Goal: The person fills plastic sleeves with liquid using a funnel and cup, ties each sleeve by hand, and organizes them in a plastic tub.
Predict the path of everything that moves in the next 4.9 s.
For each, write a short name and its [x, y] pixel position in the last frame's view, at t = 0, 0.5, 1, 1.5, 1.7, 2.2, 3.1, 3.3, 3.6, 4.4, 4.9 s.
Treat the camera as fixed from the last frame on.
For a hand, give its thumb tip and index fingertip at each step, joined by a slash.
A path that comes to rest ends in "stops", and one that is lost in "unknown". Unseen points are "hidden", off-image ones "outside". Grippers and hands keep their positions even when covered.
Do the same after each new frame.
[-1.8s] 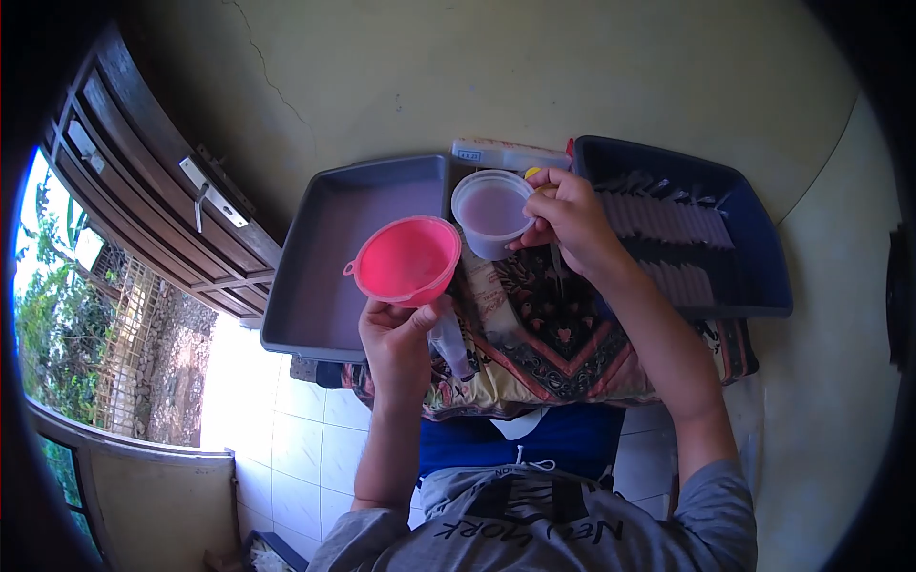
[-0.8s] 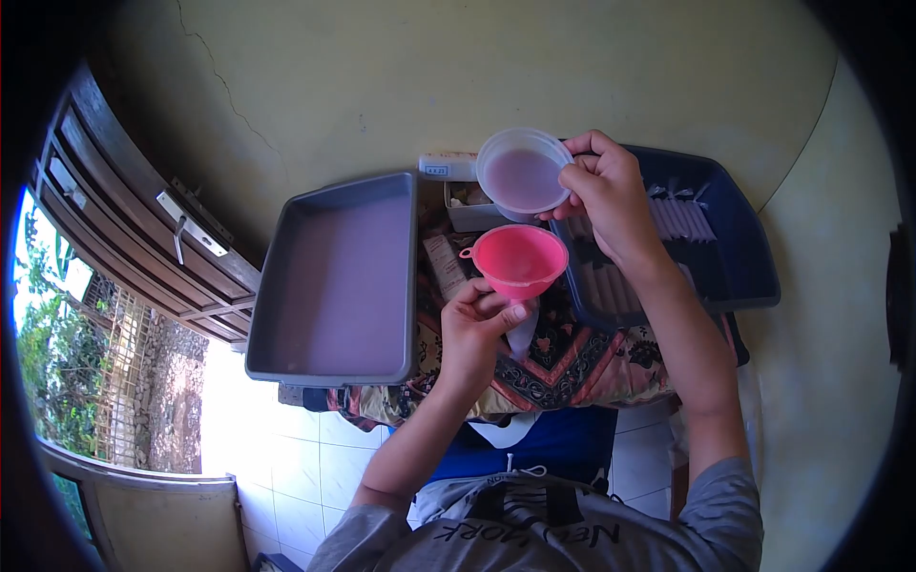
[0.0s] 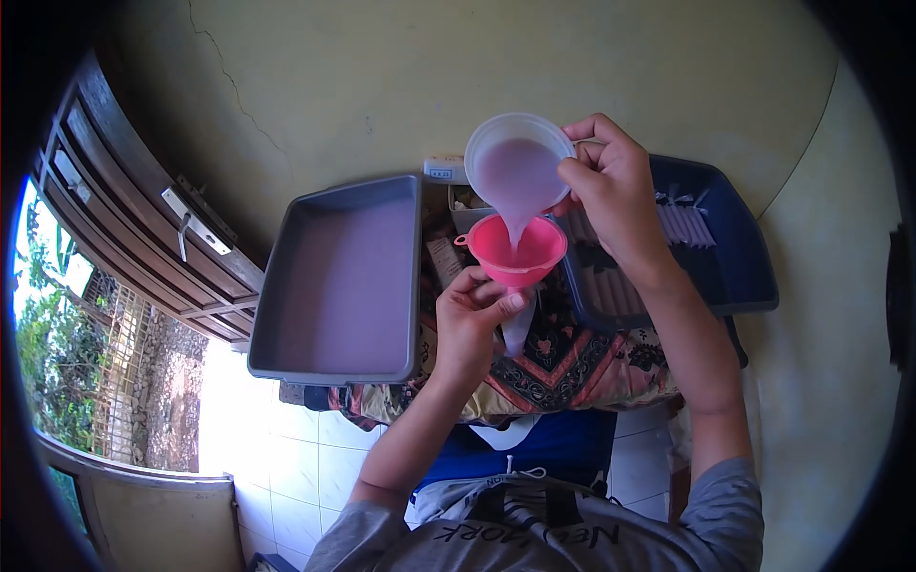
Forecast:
pink plastic funnel: [515, 250] [511, 249] [463, 253] [443, 259] [446, 256] [474, 258] [494, 268] stops
clear plastic cup: [520, 166] [518, 163] [516, 189] [502, 274] [502, 277] [478, 288] stops
clear plastic sleeve: [515, 327] [512, 327] [478, 329] [465, 331] [466, 329] [476, 328] [481, 323] [482, 321] [500, 323] [522, 331] [527, 334]
left hand: [523, 296]/[507, 274] [518, 296]/[502, 272] [477, 297]/[459, 274] [458, 297]/[439, 269] [460, 296]/[441, 266] [478, 300]/[462, 274] [483, 293]/[465, 279] [488, 296]/[469, 282] [493, 293]/[480, 272] [506, 317]/[527, 321] [507, 320]/[526, 323]
right hand: [561, 160]/[558, 146] [560, 158]/[554, 147] [548, 194]/[547, 177] [514, 275]/[519, 259] [513, 280]/[518, 263] [511, 308]/[550, 243] [507, 284]/[508, 269] [507, 304]/[503, 279] [504, 300]/[507, 291] [517, 282]/[522, 280] [518, 284]/[523, 285]

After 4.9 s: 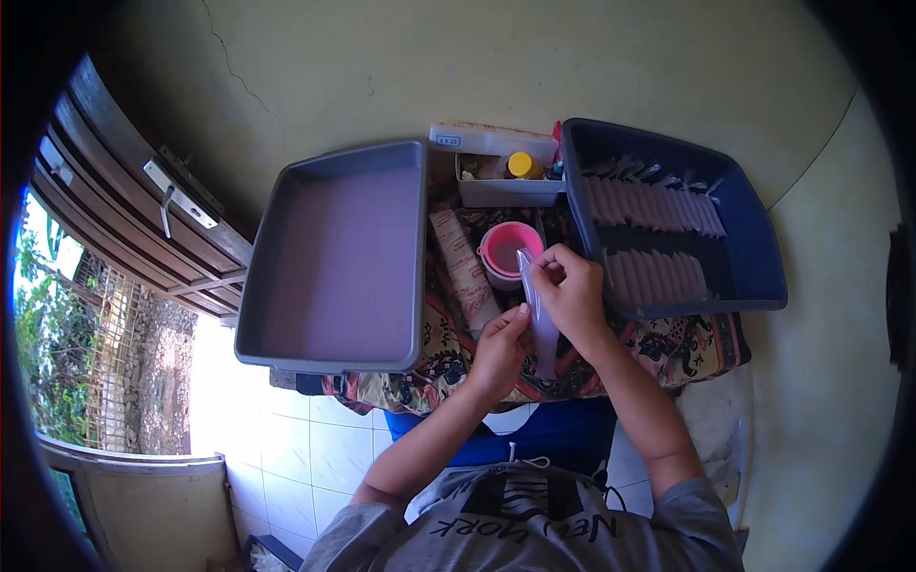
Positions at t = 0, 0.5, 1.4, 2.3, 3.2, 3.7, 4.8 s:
clear plastic sleeve: [542, 320] [544, 320] [543, 300] [544, 322] [544, 320] [542, 313] [576, 313]
left hand: [521, 304]/[541, 308] [522, 308]/[544, 310] [513, 284]/[527, 276] [529, 300]/[543, 307] [530, 299]/[544, 308] [541, 299]/[541, 283] [577, 324]/[559, 300]

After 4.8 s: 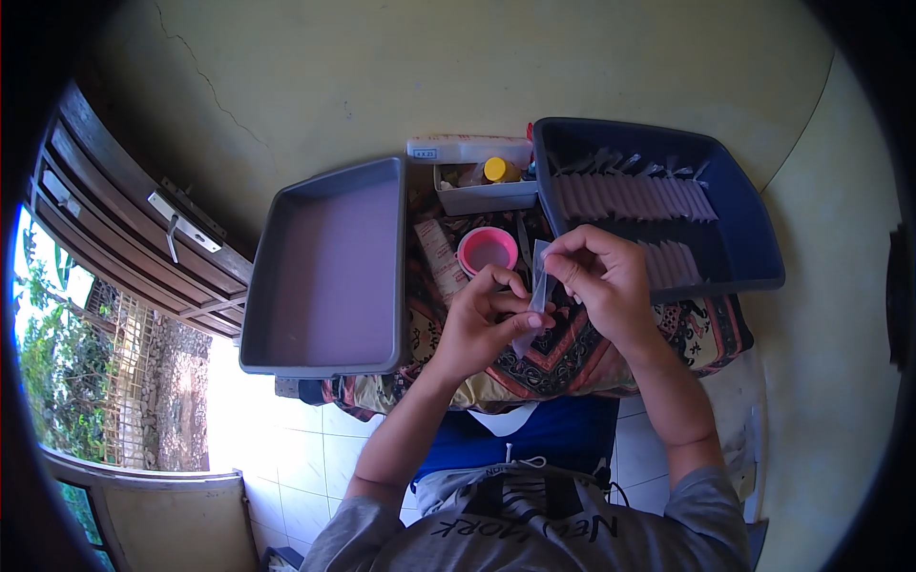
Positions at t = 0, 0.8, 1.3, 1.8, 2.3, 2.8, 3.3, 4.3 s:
clear plastic sleeve: [534, 305] [515, 301] [500, 324] [504, 327] [491, 329] [489, 329] [496, 334] [490, 336]
left hand: [539, 315]/[519, 294] [515, 315]/[493, 294] [510, 321]/[490, 299] [511, 332]/[502, 310] [507, 330]/[500, 318] [514, 329]/[494, 315] [510, 328]/[500, 318] [506, 333]/[488, 315]
right hand: [548, 261]/[549, 261] [553, 258]/[543, 233] [522, 327]/[512, 312] [523, 332]/[522, 315] [525, 319]/[544, 321] [532, 295]/[526, 314] [519, 322]/[526, 316] [526, 323]/[531, 330]

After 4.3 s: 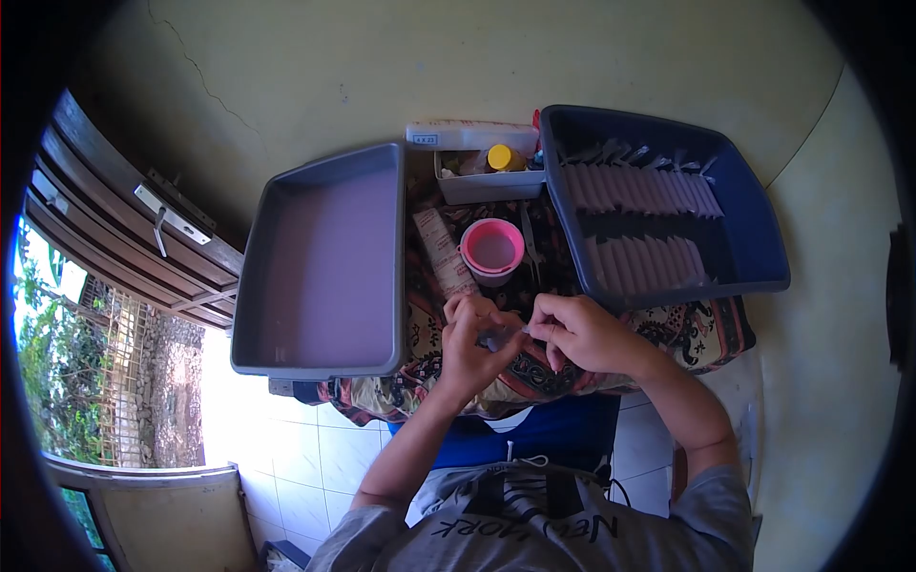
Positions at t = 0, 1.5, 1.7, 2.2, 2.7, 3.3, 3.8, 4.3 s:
clear plastic sleeve: [497, 337] [495, 335] [496, 335] [492, 334] [489, 340] [503, 333] [519, 337] [501, 336]
left hand: [512, 332]/[495, 315] [515, 330]/[499, 312] [515, 325]/[501, 311] [506, 329]/[496, 310] [511, 333]/[500, 316] [512, 328]/[511, 324] [512, 335]/[501, 328] [521, 329]/[519, 316]
right hand: [535, 325]/[540, 332] [524, 331]/[532, 319] [526, 324]/[533, 315] [529, 335]/[532, 326] [520, 331]/[517, 325] [518, 325]/[518, 327] [529, 318]/[533, 319] [531, 322]/[536, 318]

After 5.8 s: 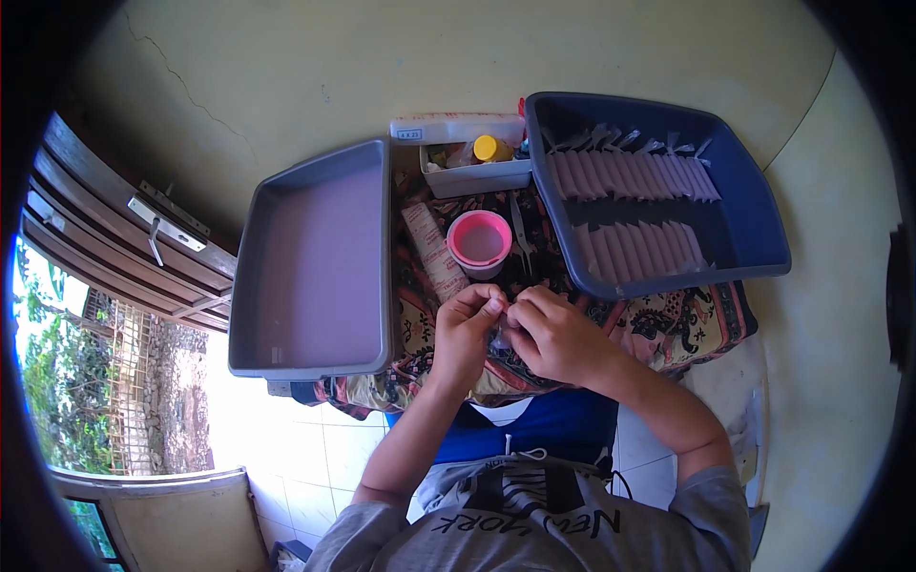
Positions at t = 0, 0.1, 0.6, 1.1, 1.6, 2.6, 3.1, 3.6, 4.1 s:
clear plastic sleeve: [501, 333] [501, 335] [500, 334] [494, 315] stops
right hand: [517, 329]/[518, 319] [518, 328]/[521, 317] [516, 329]/[512, 323] [511, 317]/[522, 306] [509, 316]/[518, 306] [508, 310]/[514, 305] [504, 306]/[509, 283] [505, 300]/[509, 289] [506, 299]/[509, 291]

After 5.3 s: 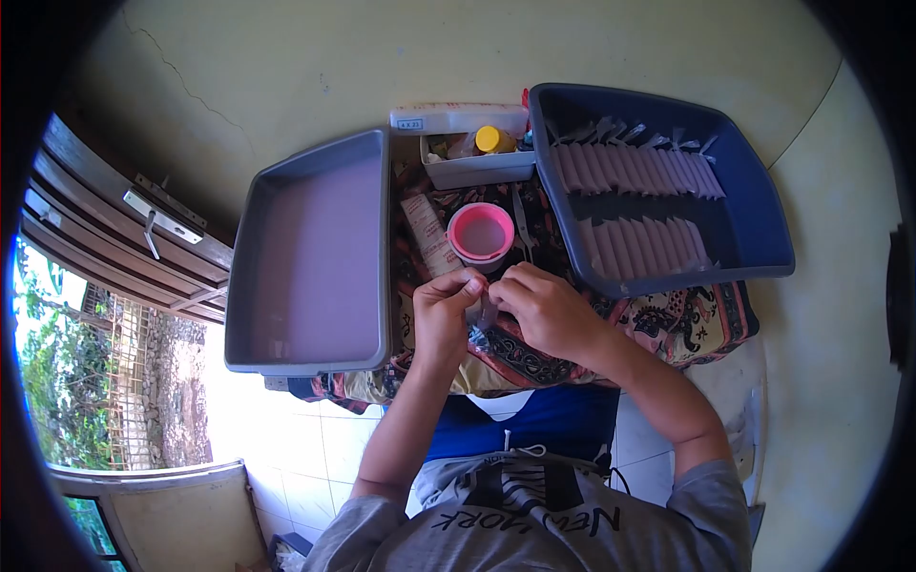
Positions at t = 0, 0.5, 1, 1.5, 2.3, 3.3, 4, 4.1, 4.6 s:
clear plastic sleeve: [482, 315] [483, 314] [488, 314] [491, 318] [489, 322] [549, 310] [628, 266] [654, 254] [726, 239]
left hand: [478, 277]/[484, 278] [477, 287]/[480, 281] [484, 285]/[490, 280] [482, 287]/[485, 283] [487, 298]/[488, 290] [482, 252]/[480, 225] [628, 295]/[613, 249] [650, 279]/[637, 238] [718, 218]/[711, 214]
right hand: [507, 307]/[503, 300] [508, 313]/[500, 302] [510, 300]/[510, 290] [498, 302]/[505, 293] [501, 325]/[502, 317] [544, 309]/[538, 276] [637, 260]/[639, 231] [663, 251]/[669, 218] [729, 242]/[726, 217]

